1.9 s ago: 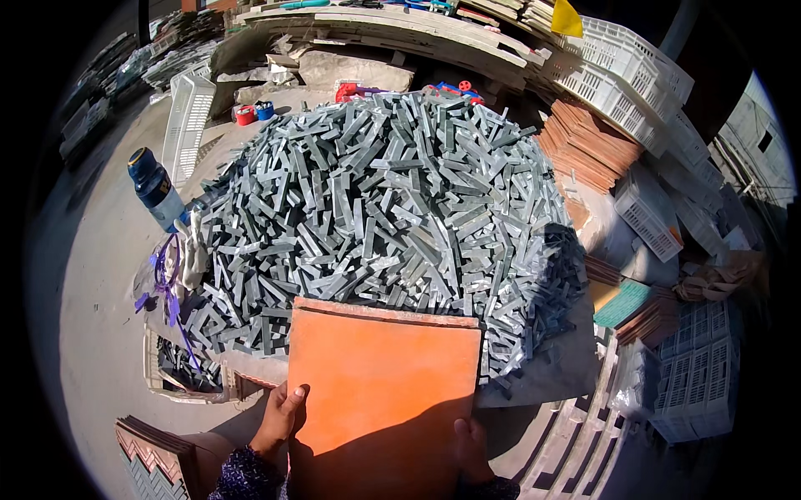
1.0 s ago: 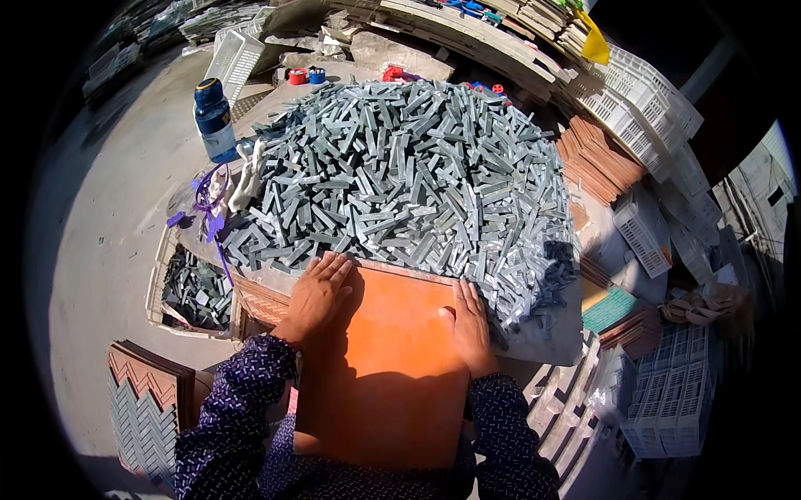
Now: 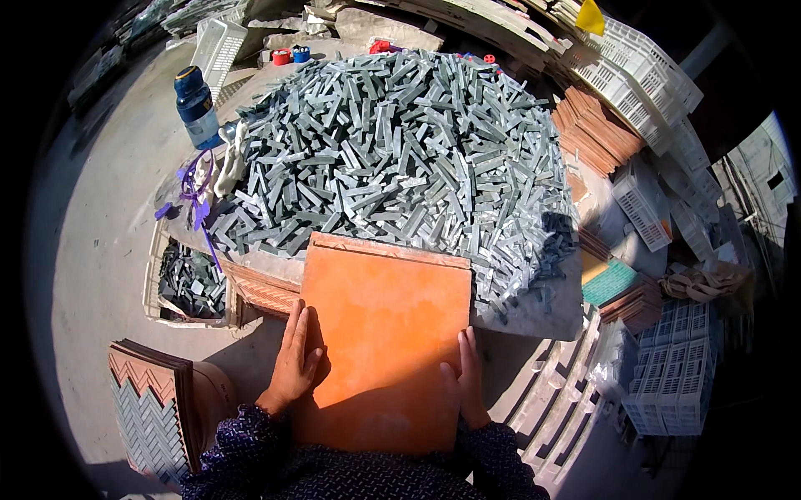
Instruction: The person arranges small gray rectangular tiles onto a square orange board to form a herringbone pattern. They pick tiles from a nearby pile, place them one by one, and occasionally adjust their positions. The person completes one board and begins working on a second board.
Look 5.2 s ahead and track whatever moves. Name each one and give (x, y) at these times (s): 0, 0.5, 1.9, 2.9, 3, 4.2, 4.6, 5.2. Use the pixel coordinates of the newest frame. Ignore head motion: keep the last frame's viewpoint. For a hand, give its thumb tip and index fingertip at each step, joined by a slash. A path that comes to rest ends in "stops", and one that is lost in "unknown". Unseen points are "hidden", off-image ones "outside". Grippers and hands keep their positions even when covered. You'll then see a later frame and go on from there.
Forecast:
orange herringbone mold board: (382, 350) (380, 338) (423, 274) (380, 369) (383, 367) (371, 356) (374, 363) (374, 330)
orange herringbone mold board: (389, 249) (389, 249) (389, 249) (389, 249) (389, 249) (389, 249) (389, 249) (390, 228)
left hand: (316, 351)/(308, 308) (304, 357)/(303, 312) (291, 236)/(304, 200) (297, 379)/(296, 319) (299, 379)/(295, 320) (330, 276)/(327, 244) (321, 297)/(306, 261) (307, 279)/(308, 285)
right hand: (446, 364)/(463, 334) (452, 366)/(464, 338) (577, 264)/(528, 246) (492, 381)/(487, 341) (487, 385)/(484, 344) (426, 292)/(439, 266) (437, 316)/(456, 291) (446, 322)/(450, 331)

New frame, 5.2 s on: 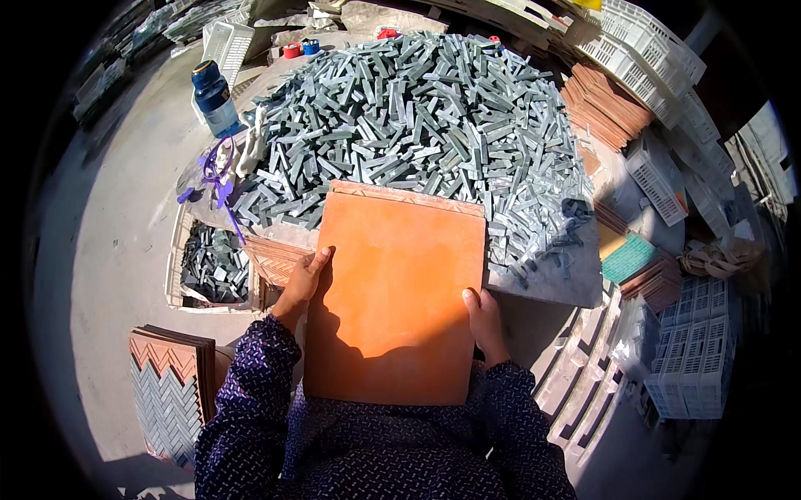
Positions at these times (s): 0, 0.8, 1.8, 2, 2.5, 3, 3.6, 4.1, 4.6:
orange herringbone mold board: (396, 297) (394, 300) (399, 308) (393, 316) (395, 314) (390, 312) (392, 315) (392, 318) (417, 348)
orange herringbone mold board: (408, 196) (404, 199) (411, 209) (397, 214) (390, 213) (394, 212) (401, 214) (399, 216) (426, 274)
left hand: (329, 249)/(330, 258) (350, 227)/(353, 198) (333, 241)/(343, 251) (331, 247)/(340, 258) (332, 245)/(342, 258) (326, 249)/(334, 255) (334, 239)/(339, 247) (333, 265)/(335, 268) (275, 242)/(301, 211)
right hand: (466, 288)/(470, 298) (447, 237)/(458, 211) (473, 299)/(462, 293) (470, 304)/(460, 299) (453, 214)/(461, 187) (461, 283)/(446, 282) (456, 271)/(442, 271) (448, 295)/(438, 292) (544, 250)/(532, 220)

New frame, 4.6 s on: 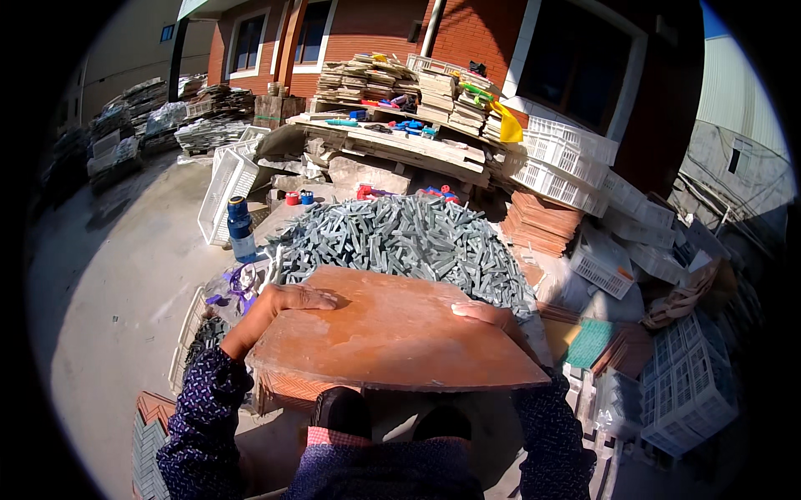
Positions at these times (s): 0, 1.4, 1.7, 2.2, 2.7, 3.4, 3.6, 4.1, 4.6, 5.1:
orange herringbone mold board: (394, 382) hidden (369, 374) (369, 374) (371, 378) stops
orange herringbone mold board: (394, 331) (367, 372) (385, 304) (439, 235) (492, 309) (486, 305) stops
left hand: (314, 322)/(330, 306) (273, 415)/(280, 376) (306, 295)/(292, 258) (346, 239)/(352, 252) (344, 417)/(347, 387) (295, 414)/(291, 403) (291, 405)/(308, 408) (318, 411)/(301, 388) (366, 416)/(364, 381) (364, 413)/(361, 381)
right hand: (467, 327)/(456, 311) (489, 433)/(472, 405) (459, 320)/(481, 291) (458, 321)/(455, 327) (508, 349)/(503, 343) (492, 359)/(492, 371) (446, 401)/(441, 400) (415, 404)/(430, 380) (385, 399)/(396, 366) (368, 415)/(375, 378)

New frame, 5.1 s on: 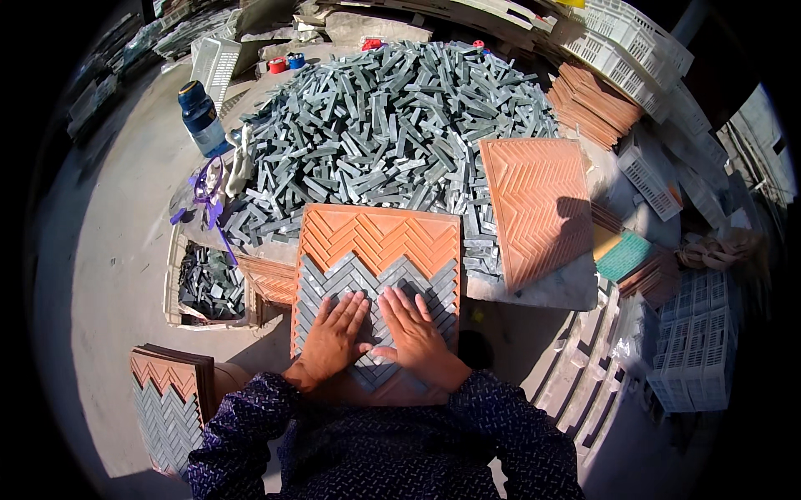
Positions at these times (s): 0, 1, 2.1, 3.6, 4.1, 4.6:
small gray rectangular tile: hidden hidden (417, 299) (417, 299) (428, 304) (440, 309)
left hand: (370, 344)/(366, 303) (353, 306)/(337, 258) (375, 334)/(369, 289) (378, 429)/(377, 403) (376, 424)/(377, 398) (377, 424)/(378, 396)
right hand: (373, 352)/(384, 300) (365, 330)/(383, 277) (426, 340)/(429, 316) (420, 292)/(414, 285) (413, 294)/(406, 284) (450, 313)/(451, 300)

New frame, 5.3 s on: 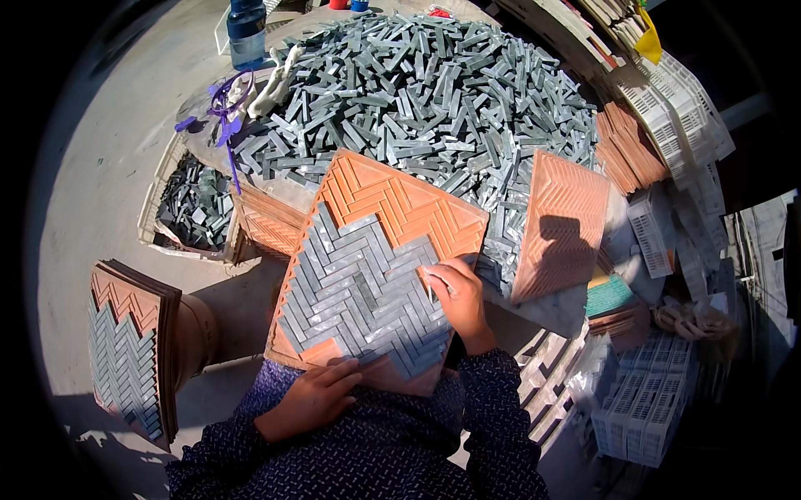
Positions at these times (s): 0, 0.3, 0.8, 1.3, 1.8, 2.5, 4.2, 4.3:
small gray rectangular tile: (365, 292) (365, 292) (365, 292) (365, 292) (363, 289) (396, 315) (361, 289) (361, 289)
left hand: (352, 403)/(357, 377) (349, 402)/(353, 376) (352, 402)/(357, 376) (356, 402)/(362, 377) (353, 401)/(356, 375) (352, 400)/(357, 376) (288, 335)/(278, 321) (288, 334)/(278, 321)
right hand: (431, 278)/(433, 268) (425, 281)/(425, 267) (433, 285)/(428, 268) (431, 297)/(430, 292) (365, 291)/(364, 274) (412, 326)/(416, 319) (462, 333)/(467, 324) (465, 328)/(469, 319)

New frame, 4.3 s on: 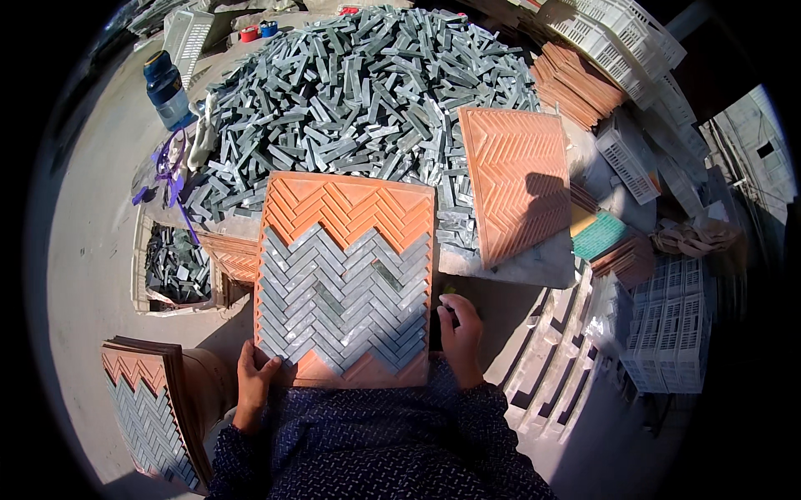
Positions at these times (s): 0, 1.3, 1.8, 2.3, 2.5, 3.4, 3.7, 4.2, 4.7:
orange herringbone mold board: (345, 280) (345, 280) (344, 283) (341, 283) (342, 284) (395, 274) (406, 279) (429, 281) (446, 283)
small gray rectangular tile: hidden (420, 333) (428, 348) (413, 362) (409, 366) hidden hidden hidden hidden
left hand: (278, 359)/(267, 350) (278, 360)/(269, 350) (278, 358)/(267, 353) (273, 359)/(266, 351) (271, 361)/(265, 348) (307, 361)/(301, 349) (286, 346)/(301, 348) (300, 389)/(299, 390) (273, 383)/(267, 383)
right hand: (444, 308)/(446, 298) (429, 330)/(411, 329) (435, 349)/(423, 346) (422, 370)/(420, 362) (421, 366)/(424, 354) (467, 343)/(467, 339) (482, 342)/(473, 342) (476, 343)/(467, 344) (473, 348)/(465, 350)

